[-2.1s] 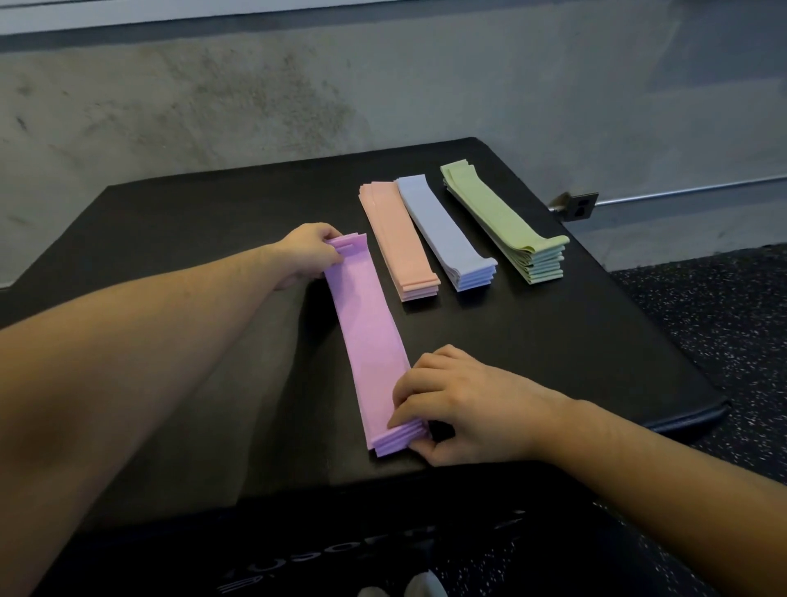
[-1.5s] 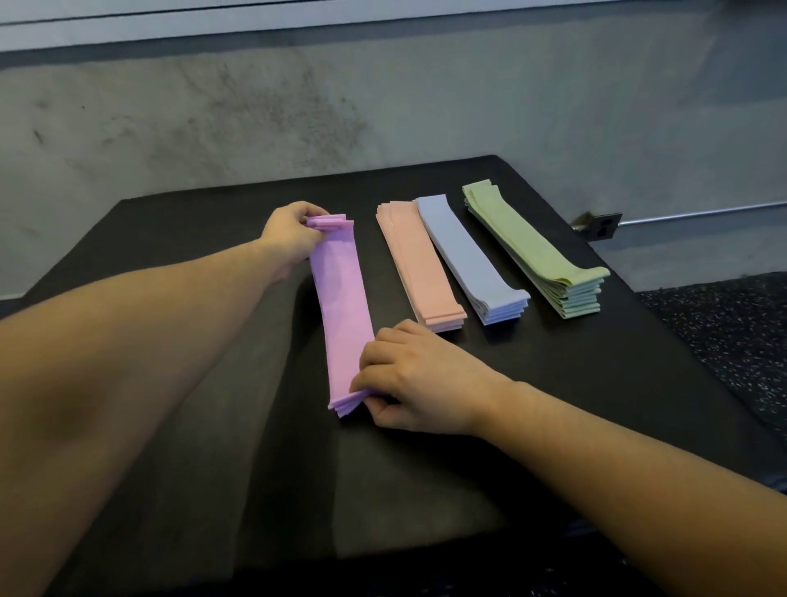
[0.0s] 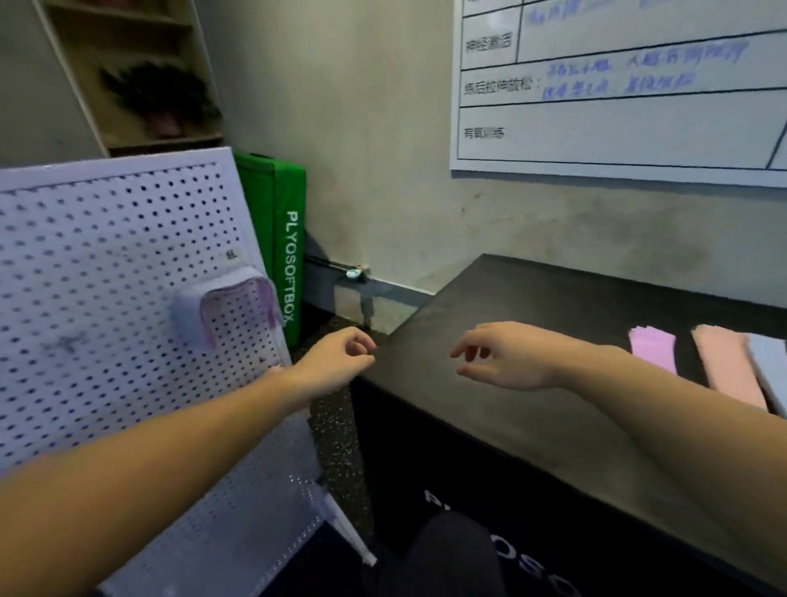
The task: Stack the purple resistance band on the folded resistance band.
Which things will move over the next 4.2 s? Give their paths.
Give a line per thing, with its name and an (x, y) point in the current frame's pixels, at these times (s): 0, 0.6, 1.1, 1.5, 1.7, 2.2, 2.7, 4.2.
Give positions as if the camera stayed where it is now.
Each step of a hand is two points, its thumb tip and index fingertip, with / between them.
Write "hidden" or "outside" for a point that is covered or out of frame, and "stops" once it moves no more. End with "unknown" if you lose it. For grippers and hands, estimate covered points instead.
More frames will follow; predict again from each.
purple resistance band: (234, 291) (234, 291) (234, 291) (212, 267) (267, 261) (499, 339) (538, 420) (648, 422)
blue resistance band: (221, 279) (221, 279) (229, 280) (207, 256) (264, 248) (499, 318) (507, 382) (542, 421)
left hand: (374, 358)/(374, 353) (218, 338)/(169, 321) (186, 313)/(175, 314) (132, 276)/(122, 270) (176, 260)/(161, 251) (424, 324)/(426, 316) (474, 376)/(475, 366) (656, 360)/(661, 370)
right hand: (455, 367)/(447, 355) (266, 313)/(291, 292) (289, 277)/(279, 279) (290, 220)/(271, 209) (350, 230)/(338, 227) (595, 334)/(580, 336) (611, 443)/(609, 435) (684, 387)/(713, 365)

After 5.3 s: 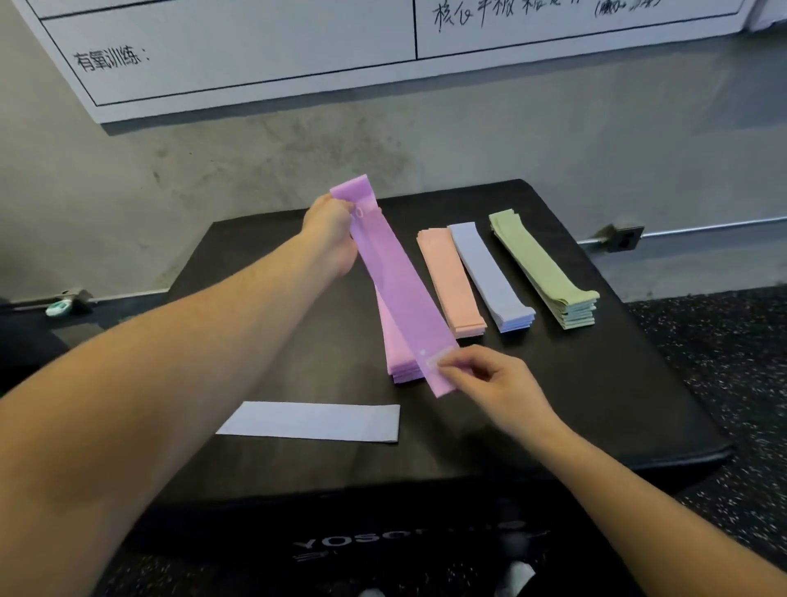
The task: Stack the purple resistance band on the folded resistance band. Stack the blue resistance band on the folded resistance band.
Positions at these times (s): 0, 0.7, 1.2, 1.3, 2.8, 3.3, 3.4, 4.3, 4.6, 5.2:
purple resistance band: (397, 283) (393, 292) (396, 304) (399, 312) (397, 316) (397, 307) stops
blue resistance band: (307, 421) (307, 421) (307, 421) (307, 421) (307, 421) (307, 421) (307, 421) (338, 421) (370, 449) (478, 351)
left hand: (351, 222)/(353, 199) (383, 240)/(379, 237) (386, 256)/(383, 252) (383, 258)/(378, 251) (372, 265)/(384, 258) (326, 303)/(341, 294) (314, 326)/(326, 320) (353, 426)/(357, 385) (385, 386)/(386, 402) (456, 290)/(466, 283)
right hand: (443, 369)/(436, 359) (400, 357)/(392, 351) (406, 343)/(399, 344) (409, 306)/(399, 300) (397, 270)/(398, 241) (386, 281)/(369, 263) (372, 300)/(352, 285) (393, 417)/(379, 398) (410, 376)/(394, 345) (469, 396)/(474, 366)

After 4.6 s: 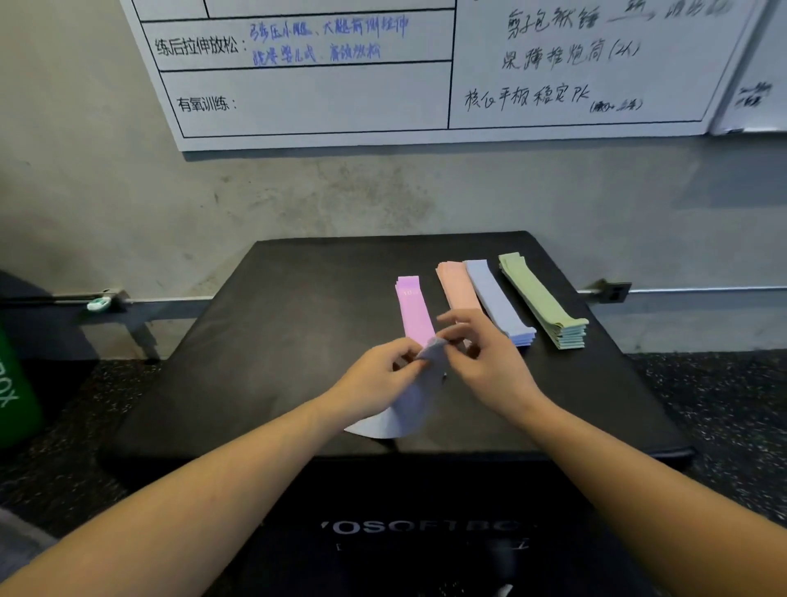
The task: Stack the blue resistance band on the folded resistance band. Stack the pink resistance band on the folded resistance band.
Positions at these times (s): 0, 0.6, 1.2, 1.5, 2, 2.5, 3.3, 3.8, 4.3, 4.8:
blue resistance band: (409, 404) (498, 334) (523, 295) (523, 282) (502, 285) (497, 303) (495, 294) stops
left hand: (422, 360)/(423, 370) (484, 287)/(490, 285) (490, 234)/(489, 228) (487, 234)/(489, 229) (477, 251)/(481, 238) (475, 267)/(474, 254) (433, 253)/(438, 248) (260, 363)/(263, 348) outside outside
right hand: (444, 349)/(438, 321) (490, 362)/(493, 345) (561, 370)/(565, 351) (562, 371)/(553, 342) (537, 318)/(532, 316) (518, 339)/(512, 338) (495, 308)/(482, 298) (344, 366)/(326, 349) (93, 501)/(69, 481) (3, 552)/(8, 494)

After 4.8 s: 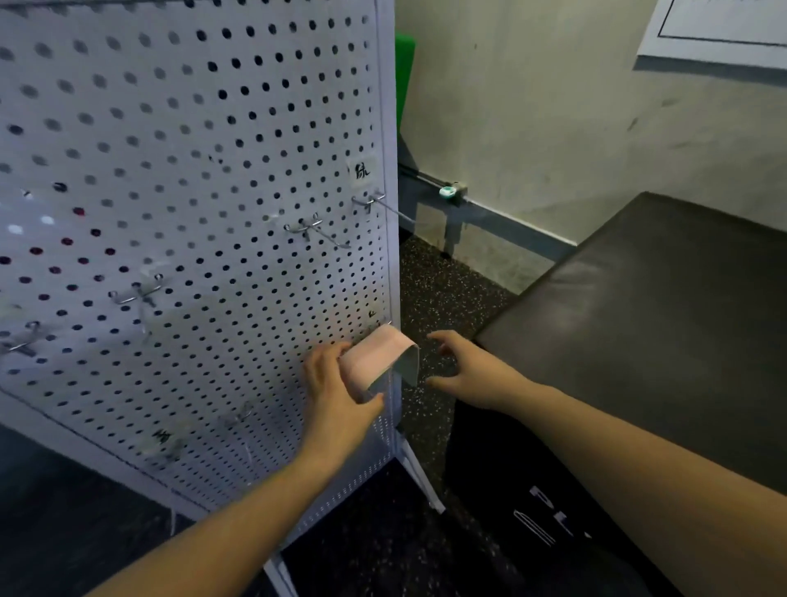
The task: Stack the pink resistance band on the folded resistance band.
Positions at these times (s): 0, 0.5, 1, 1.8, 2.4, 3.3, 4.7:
pink resistance band: (375, 353) (378, 350) (484, 353) outside outside outside outside
green resistance band: (407, 364) (384, 369) hidden hidden outside stops
left hand: (383, 396)/(347, 345) (358, 391)/(356, 368) (429, 376)/(441, 368) outside outside outside outside
right hand: (422, 381)/(427, 334) (422, 341)/(401, 333) (555, 333)/(511, 299) outside outside outside outside

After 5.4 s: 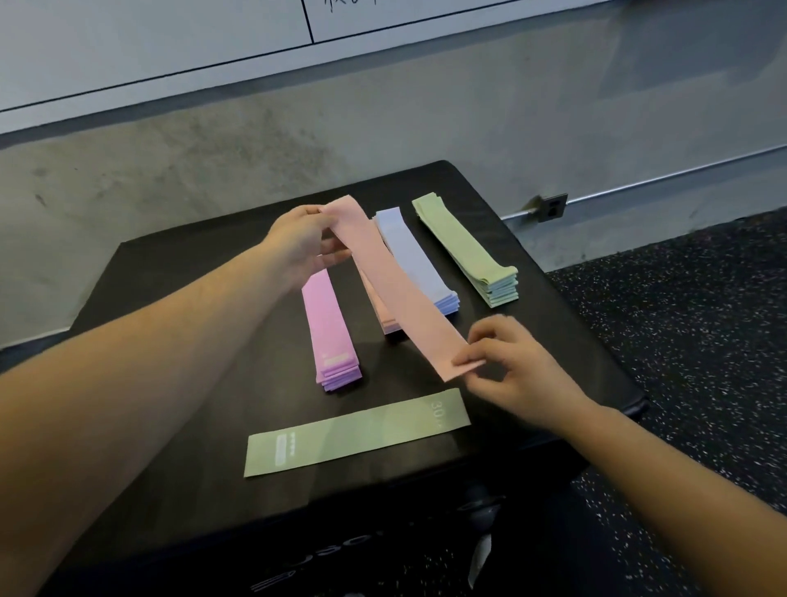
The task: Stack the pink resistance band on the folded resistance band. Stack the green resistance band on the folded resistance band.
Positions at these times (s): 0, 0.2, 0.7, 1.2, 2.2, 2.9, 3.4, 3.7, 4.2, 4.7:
pink resistance band: (396, 291) (384, 282) (374, 266) (380, 277) stops
green resistance band: (357, 432) (357, 432) (357, 432) (357, 432) (357, 432) (360, 433) (356, 405) (337, 425) (349, 346) (426, 294)
left hand: (334, 221)/(335, 216) (339, 216)/(341, 211) (346, 215)/(350, 205) (346, 231)/(353, 224) (353, 361)/(358, 356) (369, 454)/(369, 438) (366, 430)/(369, 406) (315, 365)/(326, 362) (270, 292)/(276, 287) (365, 238)/(363, 232)
right hand: (462, 375)/(454, 367) (449, 352)/(440, 344) (397, 312)/(392, 314) (390, 318)/(387, 325) (443, 402)/(434, 386) (448, 425)/(437, 420) (376, 408)/(339, 404) (320, 397)/(345, 327) (399, 407)/(385, 393) (493, 355)/(492, 351)

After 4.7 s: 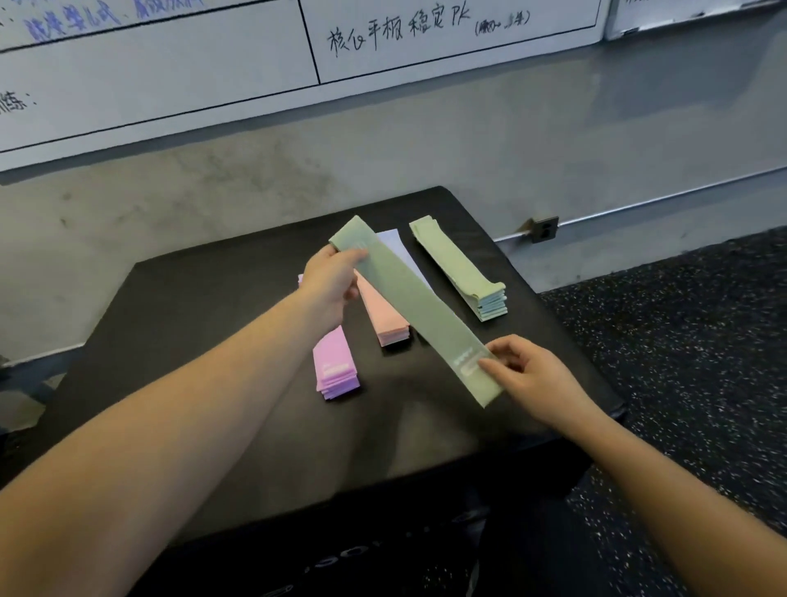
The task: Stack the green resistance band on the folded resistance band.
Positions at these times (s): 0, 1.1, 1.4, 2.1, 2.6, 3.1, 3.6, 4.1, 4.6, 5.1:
green resistance band: (418, 306) (456, 272) (453, 274) (451, 268) (427, 252) (316, 371) (294, 465) (285, 476) (295, 475) (296, 470)
stack of green resistance bands: (457, 267) (457, 267) (454, 272) (454, 265) (436, 241) (303, 365) (269, 470) (262, 484) (278, 476) (280, 476)
left hand: (362, 256)/(361, 251) (429, 228)/(423, 222) (431, 235)/(429, 217) (427, 229)/(430, 216) (390, 207)/(382, 180) (232, 383)/(228, 321) (219, 510)/(218, 441) (216, 505)/(209, 438) (225, 508)/(240, 451) (253, 495)/(242, 467)
right hand: (479, 362)/(478, 358) (479, 295)/(489, 286) (477, 294)/(493, 290) (479, 297)/(492, 289) (474, 298)/(486, 278) (408, 368)/(393, 349) (361, 442)/(336, 402) (339, 467)/(320, 410) (329, 464)/(332, 424) (325, 469)/(326, 426)

